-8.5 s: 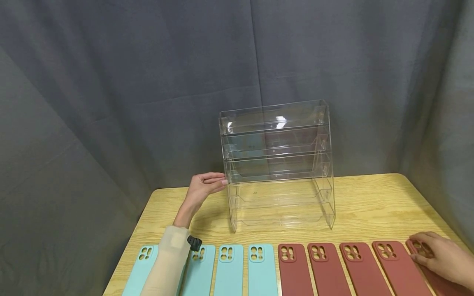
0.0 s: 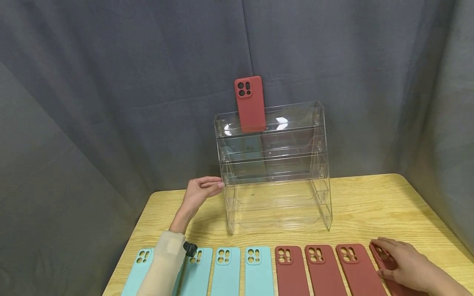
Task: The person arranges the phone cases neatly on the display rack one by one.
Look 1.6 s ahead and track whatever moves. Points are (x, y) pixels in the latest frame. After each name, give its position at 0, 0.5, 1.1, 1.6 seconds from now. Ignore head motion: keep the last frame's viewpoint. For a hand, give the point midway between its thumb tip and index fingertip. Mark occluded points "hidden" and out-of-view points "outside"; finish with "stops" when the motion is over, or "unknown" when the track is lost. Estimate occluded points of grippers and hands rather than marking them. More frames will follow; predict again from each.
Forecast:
red phone case: (396, 275) (395, 273) (391, 265) (375, 236)
right hand: (366, 250) (363, 247) (361, 237) (343, 208)

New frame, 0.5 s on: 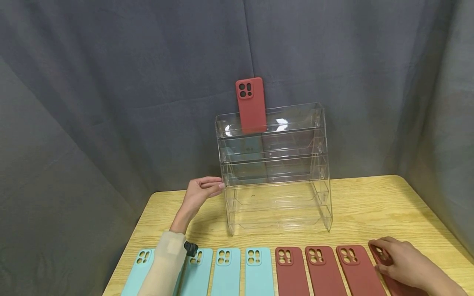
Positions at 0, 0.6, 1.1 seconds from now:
red phone case: (395, 274) (391, 266) (375, 237)
right hand: (363, 248) (361, 238) (343, 209)

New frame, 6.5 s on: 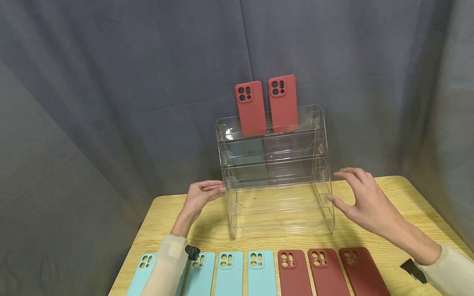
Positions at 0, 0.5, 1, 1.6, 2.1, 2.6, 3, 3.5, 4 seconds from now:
red phone case: (364, 275) (364, 275) (364, 275) (363, 277) (363, 278) (363, 277) (363, 277) (363, 259) (336, 226)
right hand: (327, 185) (335, 236) (335, 256) (336, 257) (337, 256) (336, 257) (340, 259) (335, 229) (315, 197)

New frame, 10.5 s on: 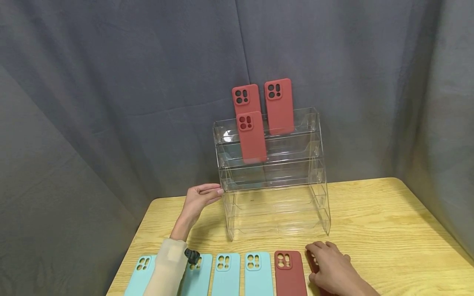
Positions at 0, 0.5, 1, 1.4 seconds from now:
red phone case: (322, 276) (317, 249) (304, 186) (298, 146)
right hand: (304, 255) (295, 219) (291, 165) (286, 128)

